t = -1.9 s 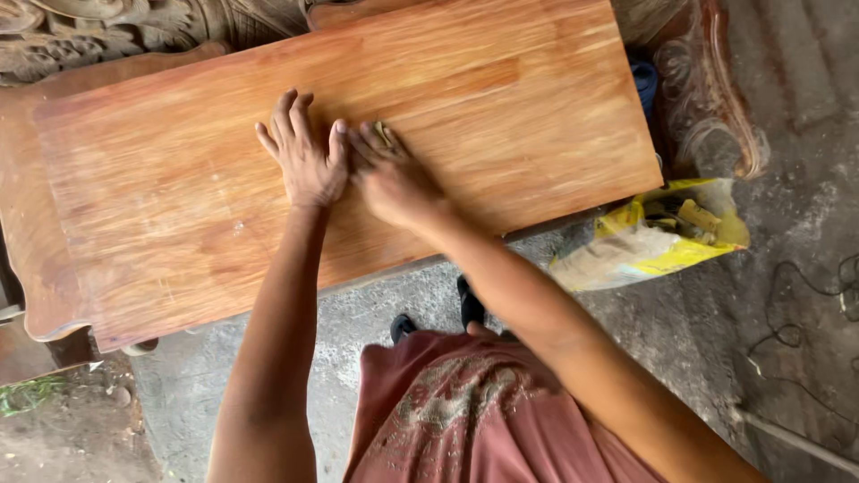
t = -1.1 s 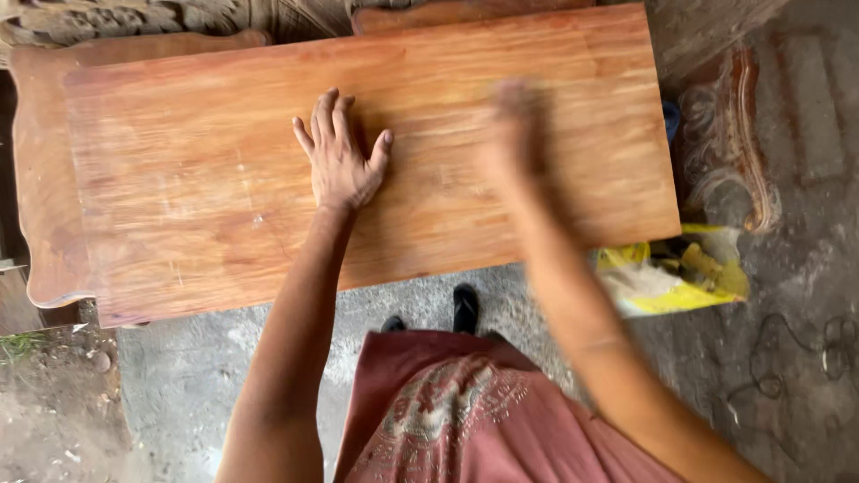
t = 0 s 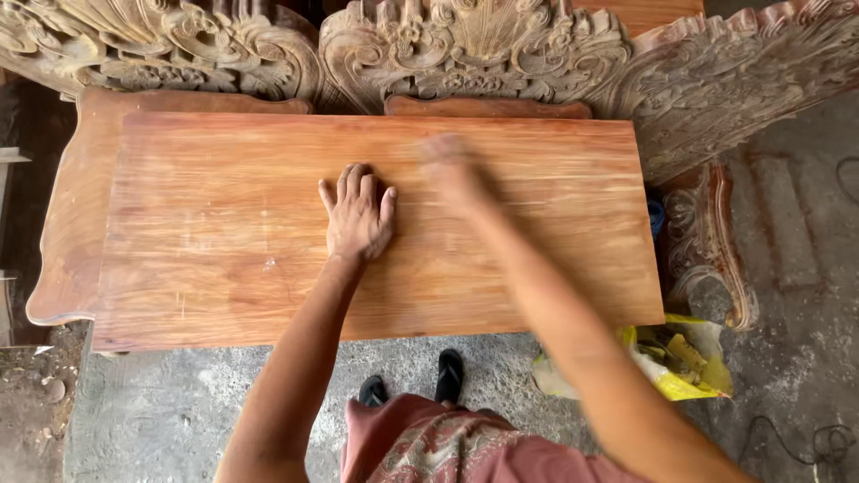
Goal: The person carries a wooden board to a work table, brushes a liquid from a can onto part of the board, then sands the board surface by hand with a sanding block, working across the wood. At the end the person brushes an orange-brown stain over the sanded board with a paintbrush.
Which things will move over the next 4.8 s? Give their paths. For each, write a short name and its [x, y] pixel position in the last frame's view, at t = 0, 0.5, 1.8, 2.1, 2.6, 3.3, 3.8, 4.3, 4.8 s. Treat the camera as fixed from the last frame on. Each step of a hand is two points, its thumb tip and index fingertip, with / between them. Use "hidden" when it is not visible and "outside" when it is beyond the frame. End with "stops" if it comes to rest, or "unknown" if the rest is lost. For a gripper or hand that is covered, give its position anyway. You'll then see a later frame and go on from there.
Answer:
folded yellowish sandpaper pad: [435, 149] [447, 132] [620, 135] [618, 140] [500, 141] [499, 149] [570, 177] [600, 222] [618, 290]
left hand: [393, 185]/[377, 176] [399, 188]/[376, 172] [402, 194]/[371, 174] stops
right hand: [454, 149]/[445, 141] [421, 127]/[418, 120] [585, 134]/[587, 132] [579, 139]/[580, 136] [518, 130]/[520, 126] [512, 147]/[525, 135] [571, 180]/[576, 169] [584, 217]/[602, 196] [591, 292]/[597, 270]

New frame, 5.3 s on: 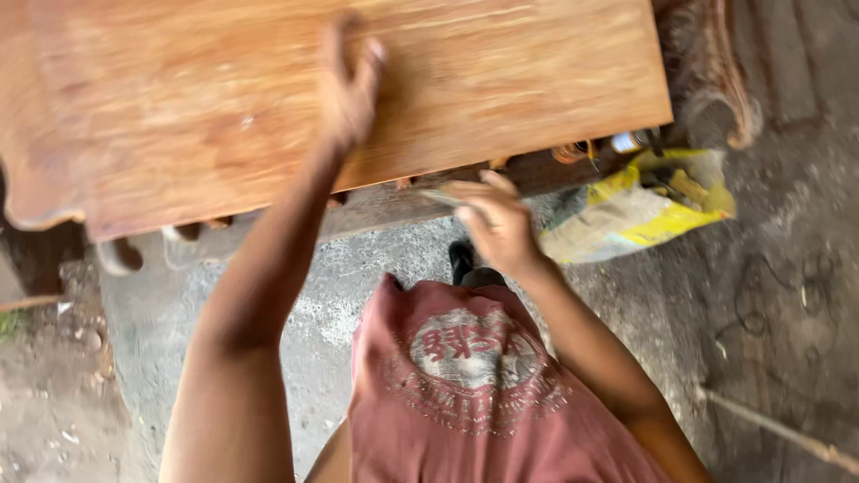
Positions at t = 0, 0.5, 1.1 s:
folded yellowish sandpaper pad: [446, 196] [250, 140] [282, 221]
left hand: [387, 53]/[375, 30] [295, 156]/[287, 131] [323, 214]/[327, 180]
right hand: [462, 211]/[457, 197] [452, 96]/[451, 66] [440, 45]/outside

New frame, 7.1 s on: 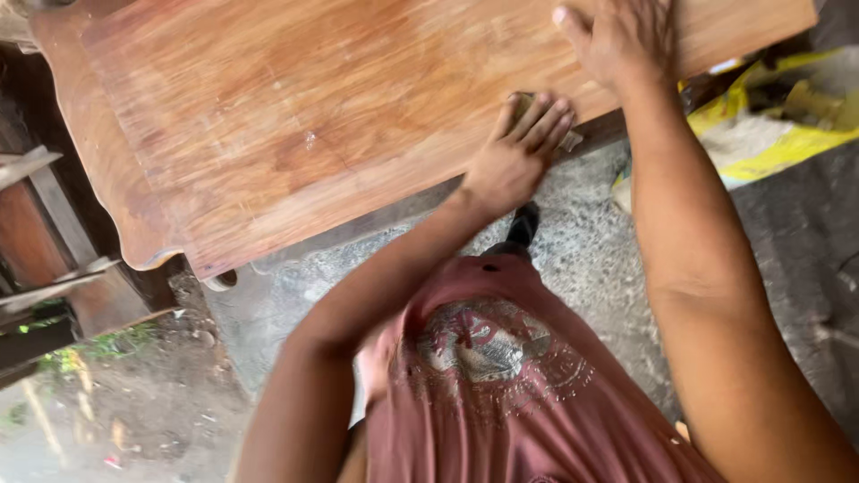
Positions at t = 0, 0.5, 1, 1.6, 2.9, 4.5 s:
folded yellowish sandpaper pad: [537, 117] [410, 166] [127, 338] [421, 167] hidden [344, 186]
left hand: [528, 162]/[559, 121] [425, 194]/[426, 146] [133, 332]/[125, 323] [448, 174]/[435, 155] [253, 245]/[261, 231] [214, 122]/[186, 92]
right hand: [561, 11]/[597, 5] [559, 2]/outside outside [552, 10]/outside [327, 90]/[332, 17] [352, 201]/[320, 186]

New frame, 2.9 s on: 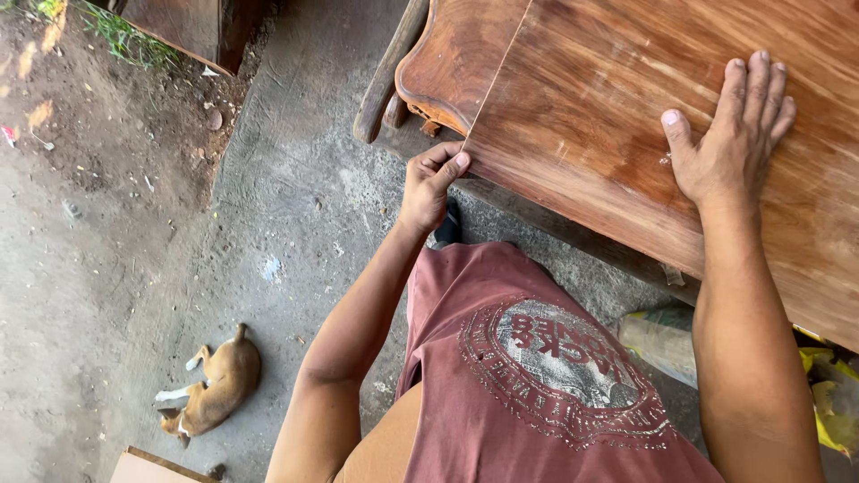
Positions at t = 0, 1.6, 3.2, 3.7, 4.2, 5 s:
folded yellowish sandpaper pad: hidden [601, 198] [754, 248] [756, 219] [712, 193] [745, 216]
left hand: [465, 156]/[476, 149] [559, 30]/outside unknown
right hand: [668, 112]/[743, 66] [587, 212]/[585, 179] [653, 199]/[678, 173] [647, 168]/[650, 149] [636, 157]/[664, 137] [681, 180]/[716, 147]

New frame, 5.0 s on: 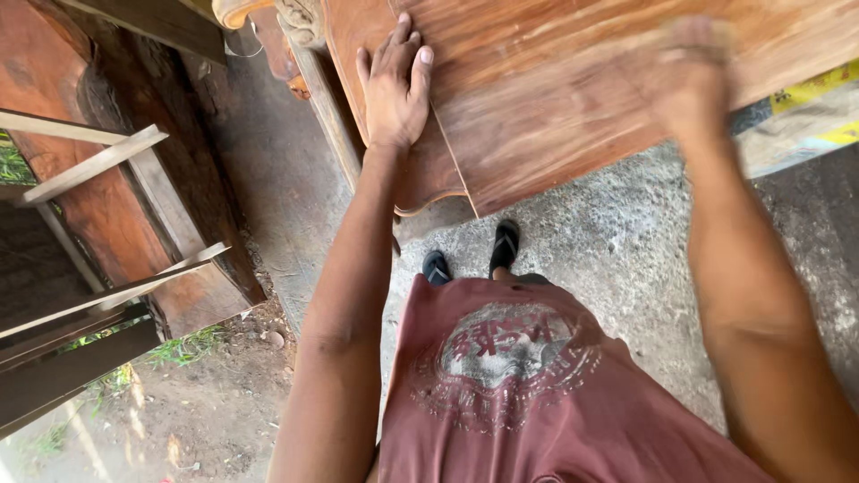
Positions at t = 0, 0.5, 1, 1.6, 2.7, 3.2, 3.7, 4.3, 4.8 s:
folded yellowish sandpaper pad: [698, 38] [742, 11] outside [456, 82] outside outside outside outside outside
left hand: [427, 47]/[417, 32] [430, 55]/[420, 40] [425, 57]/[408, 33] [418, 48]/[379, 13] [425, 50]/[388, 17] [428, 56]/[388, 21] [429, 53]/[392, 20] [423, 52]/[386, 21] [428, 59]/[382, 27]
right hand: [625, 63]/[624, 21] [650, 43]/[659, 4] [608, 26]/outside [463, 128]/[453, 108] [653, 5]/outside outside outside outside outside

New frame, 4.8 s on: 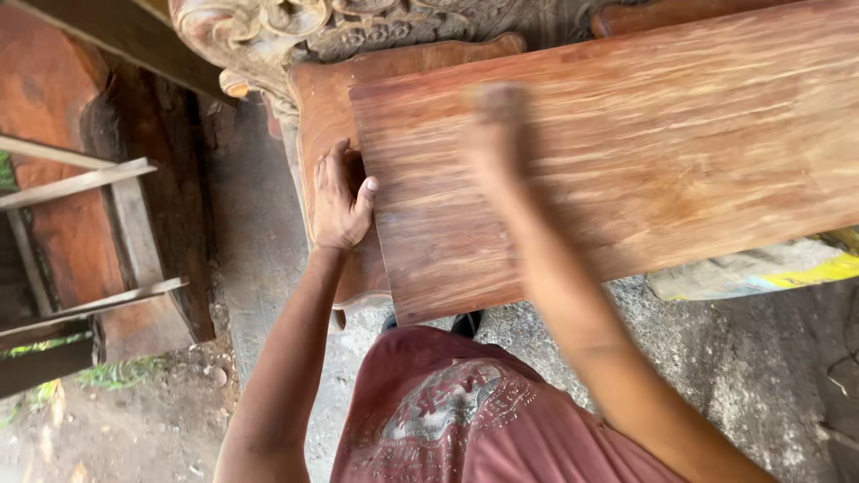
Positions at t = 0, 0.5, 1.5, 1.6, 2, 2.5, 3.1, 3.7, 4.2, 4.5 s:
folded yellowish sandpaper pad: [495, 98] [529, 81] [521, 63] [377, 100] [514, 67] [704, 54] [683, 64] [519, 55] [795, 25] [593, 48]
left hand: [376, 176]/[344, 141] [378, 178]/[359, 158] [379, 176]/[358, 155] [381, 176]/[359, 157] [375, 178]/[354, 156] [380, 181]/[360, 141] [380, 179]/[354, 145] [372, 181]/[351, 151] [455, 120]/[422, 91] [502, 97]/[464, 75]
right hand: [523, 104]/[524, 86] [524, 96]/[534, 66] [516, 84]/[523, 62] [421, 107]/[419, 85] [492, 85]/[496, 68] [640, 61]/[652, 35] [624, 73]/[628, 35] [508, 74]/[504, 37] [730, 44]/[744, 8] [585, 77]/[579, 43]

